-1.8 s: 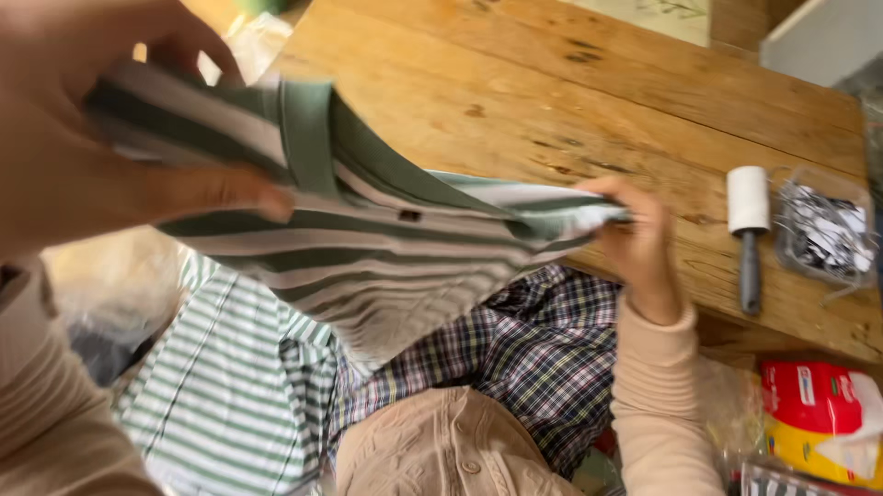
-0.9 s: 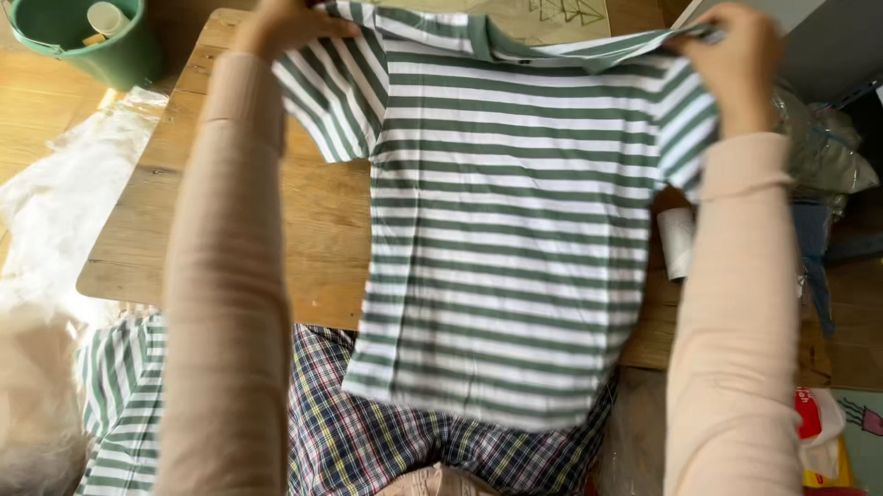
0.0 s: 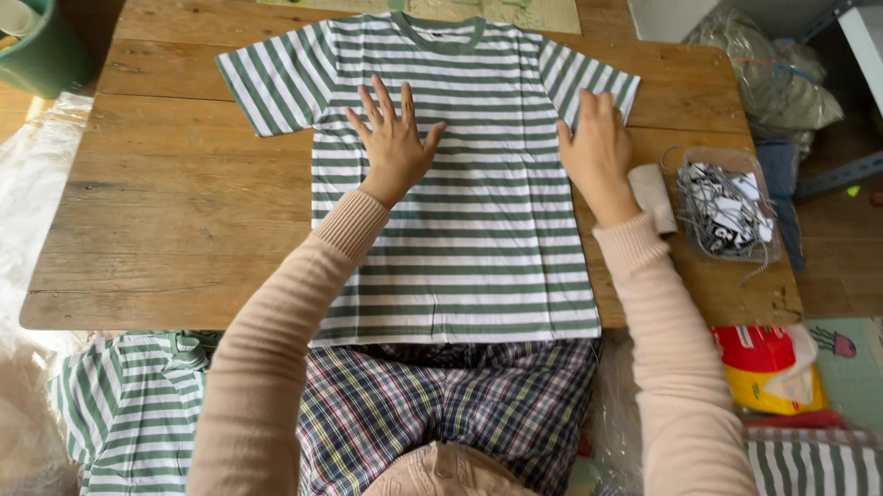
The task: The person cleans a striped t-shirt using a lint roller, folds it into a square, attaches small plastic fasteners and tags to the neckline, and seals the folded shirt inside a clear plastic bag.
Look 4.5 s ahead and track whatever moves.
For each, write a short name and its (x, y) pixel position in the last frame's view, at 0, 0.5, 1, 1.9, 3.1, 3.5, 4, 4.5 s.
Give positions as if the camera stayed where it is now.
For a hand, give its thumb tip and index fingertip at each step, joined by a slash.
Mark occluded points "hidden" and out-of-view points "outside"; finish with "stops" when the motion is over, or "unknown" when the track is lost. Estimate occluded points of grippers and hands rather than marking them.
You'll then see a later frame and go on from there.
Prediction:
lint roller with gray handle: (655, 209) (637, 222) (490, 152) (419, 58) (409, 297) (523, 191) (551, 236) (654, 211)
left hand: (446, 123)/(404, 81) (440, 172)/(401, 132) (438, 171)/(401, 130) (438, 172)/(399, 129) (387, 154)/(381, 116) (462, 164)/(454, 129) (466, 171)/(456, 132) (454, 153)/(438, 116)
right hand: (559, 122)/(582, 93) (634, 248)/(642, 244) (511, 171)/(522, 169) (458, 77)/(466, 74) (455, 292)/(456, 283) (552, 203)/(560, 205) (577, 257)/(581, 258) (651, 238)/(664, 241)

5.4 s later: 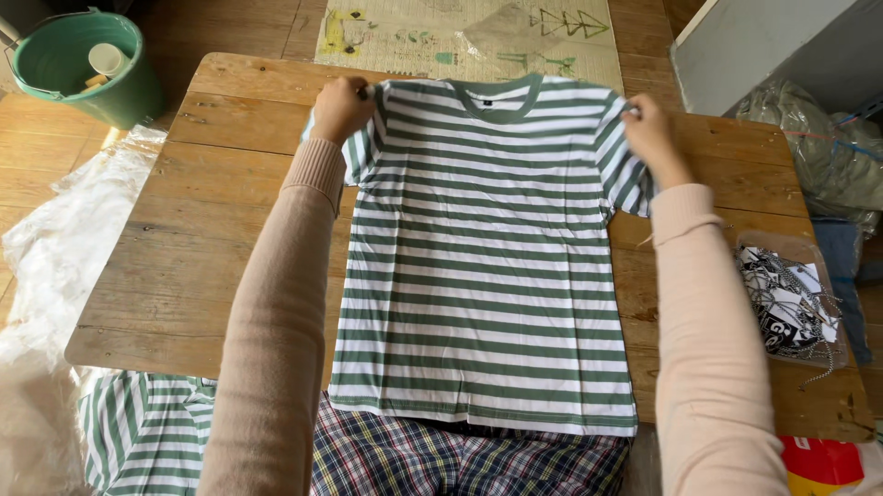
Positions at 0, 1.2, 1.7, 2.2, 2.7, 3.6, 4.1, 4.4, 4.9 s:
green and white striped t-shirt: (486, 248) hidden (474, 212) (471, 229) (462, 232) stops
lint roller with gray handle: hidden (680, 287) (680, 287) (680, 291) (413, 310) (384, 175) (384, 120) (427, 94) (604, 178)
right hand: (625, 117)/(628, 109) (421, 243)/(397, 224) (561, 173)/(595, 152) (667, 331)/(691, 339) (471, 344)/(475, 324) (427, 188)/(448, 182) (419, 142)/(439, 140) (450, 129)/(469, 137) (613, 209)/(625, 219)

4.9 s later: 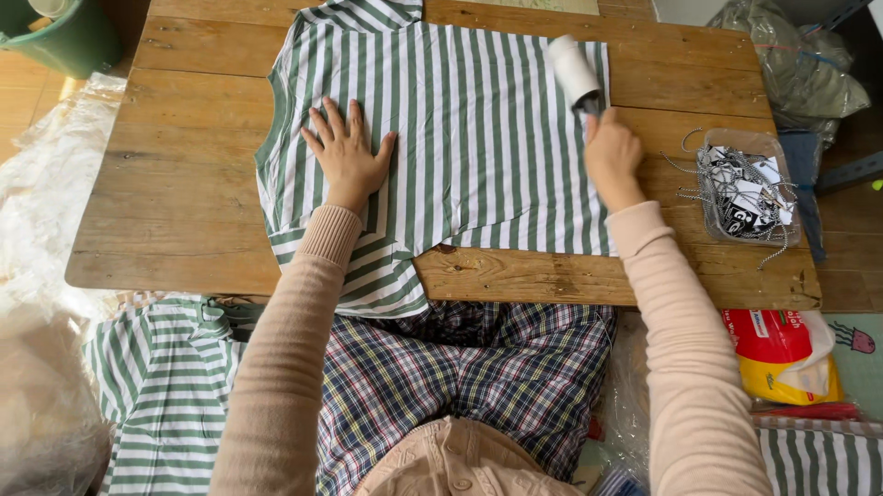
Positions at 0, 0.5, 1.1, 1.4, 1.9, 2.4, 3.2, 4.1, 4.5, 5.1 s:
green and white striped t-shirt: (439, 145) (439, 145) (439, 145) (439, 145) (444, 163) (456, 131) (452, 135) (443, 167) (436, 161) (458, 162)
lint roller with gray handle: (579, 85) (497, 219) (675, 191) (672, 182) stops
left hand: (393, 133)/(350, 100) (395, 132)/(351, 99) (375, 181)/(374, 137) (333, 324)/(343, 287) (309, 307)/(319, 287) (280, 108)/(273, 98) (280, 189)/(263, 166) (264, 222)/(260, 198) (372, 232)/(344, 181) (371, 38)/(365, 18)
right hand: (589, 117)/(601, 129) (532, 258)/(547, 258) (671, 234)/(689, 243) (606, 272)/(610, 251) (624, 255)/(619, 249) (607, 180)/(597, 165) (621, 198)/(621, 177) (628, 256)/(619, 240) (558, 254)/(559, 205) (576, 92)/(574, 70)

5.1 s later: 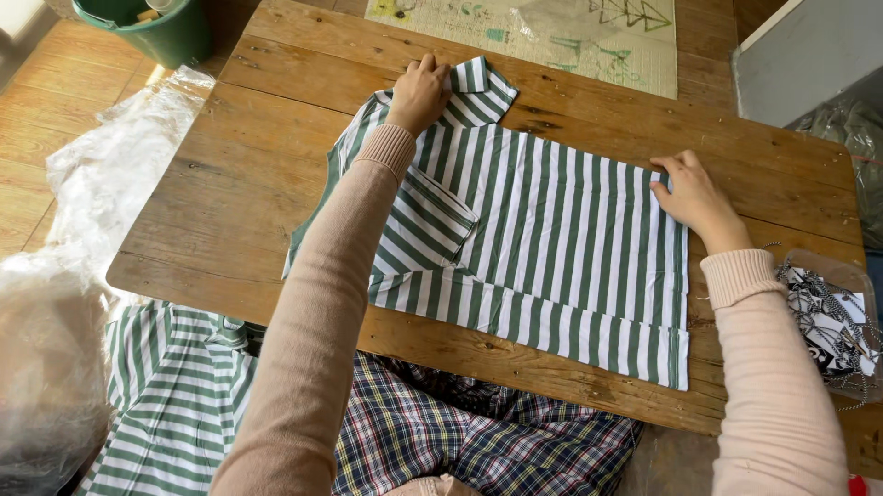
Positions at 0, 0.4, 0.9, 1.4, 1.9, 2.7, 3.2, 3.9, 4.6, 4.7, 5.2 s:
green and white striped t-shirt: (510, 227) (517, 237) (493, 263) (498, 260) (499, 255) (499, 249) (499, 249) (497, 256) (414, 220) (407, 219) (405, 228)
left hand: (449, 88)/(447, 68) (430, 45)/(438, 44) (309, 202)/(331, 208) (380, 134)/(385, 131) (378, 140)/(380, 133) (382, 132)/(400, 99) (586, 311)/(591, 253) (667, 369)/(673, 357) (343, 269)/(351, 250) (329, 270)/(328, 258) (323, 262)/(285, 228)
right hand: (653, 185)/(654, 161) (671, 181)/(674, 174) (644, 307)/(650, 278) (659, 252)/(660, 236) (652, 254)/(655, 253) (655, 217)/(657, 183) (647, 223)/(670, 196) (674, 208)/(676, 210) (401, 94)/(400, 98) (378, 106)/(378, 110) (433, 162)/(429, 136)

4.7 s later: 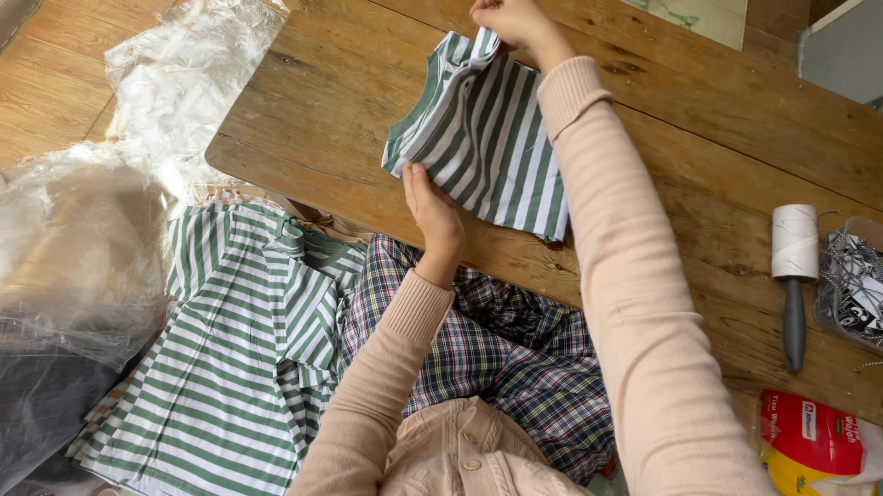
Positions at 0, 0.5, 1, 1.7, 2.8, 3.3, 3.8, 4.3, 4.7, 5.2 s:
green and white striped t-shirt: (486, 138) (490, 142) (489, 146) (491, 143) (492, 133) (492, 133) (544, 157) (536, 159) stops
lint roller with gray handle: (793, 262) (793, 262) (793, 262) (793, 262) (793, 262) (793, 262) (793, 262) (793, 262) (711, 201) (470, 205)
left hand: (415, 171)/(404, 167) (414, 160)/(383, 120) (463, 46)/(466, 43) (464, 68)/(481, 16) (463, 143)/(434, 103) (553, 227)/(525, 152) (514, 222)/(543, 194) (546, 139)/(546, 97) (502, 110)/(505, 75) (471, 58)/(491, 60)
right hand: (475, 16)/(474, 20) (523, 80)/(523, 53) (597, 103)/(594, 96) (592, 106)/(603, 88) (538, 154)/(564, 119) (614, 256)/(647, 200) (622, 253)/(628, 225) (770, 299)/(822, 299) (694, 262)/(716, 251) (497, 266)/(504, 233)

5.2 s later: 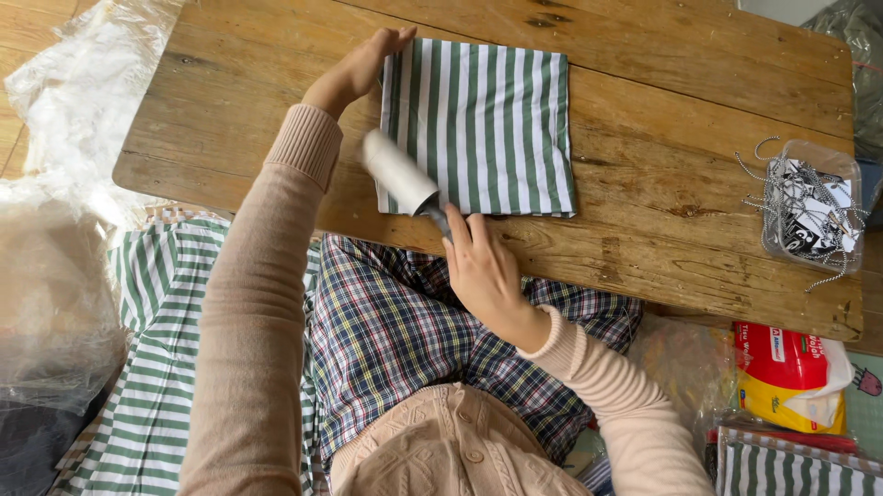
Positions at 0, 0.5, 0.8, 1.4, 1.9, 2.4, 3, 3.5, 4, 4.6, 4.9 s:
green and white striped t-shirt: (476, 128) (476, 128) (476, 128) (467, 130) (496, 136) (510, 130) (527, 123) stops
lint roller with gray handle: (411, 185) (511, 104) (607, 160) (700, 161) (700, 161) (700, 161) (700, 161) (585, 176) (517, 126) (712, 114) (723, 157)
left hand: (387, 28)/(413, 28) (458, 74)/(430, 26) (470, 122)/(441, 73) (537, 62)/(546, 28) (537, 65)/(541, 52) outside (418, 160)/(440, 160) (530, 267)/(538, 212) (532, 279)/(538, 212) (560, 206)/(557, 145) (574, 169)/(566, 113)
right hand: (450, 242)/(452, 208) (523, 172)/(537, 145) (597, 222)/(619, 204) (555, 166)/(584, 162) (582, 148)/(588, 97) unknown

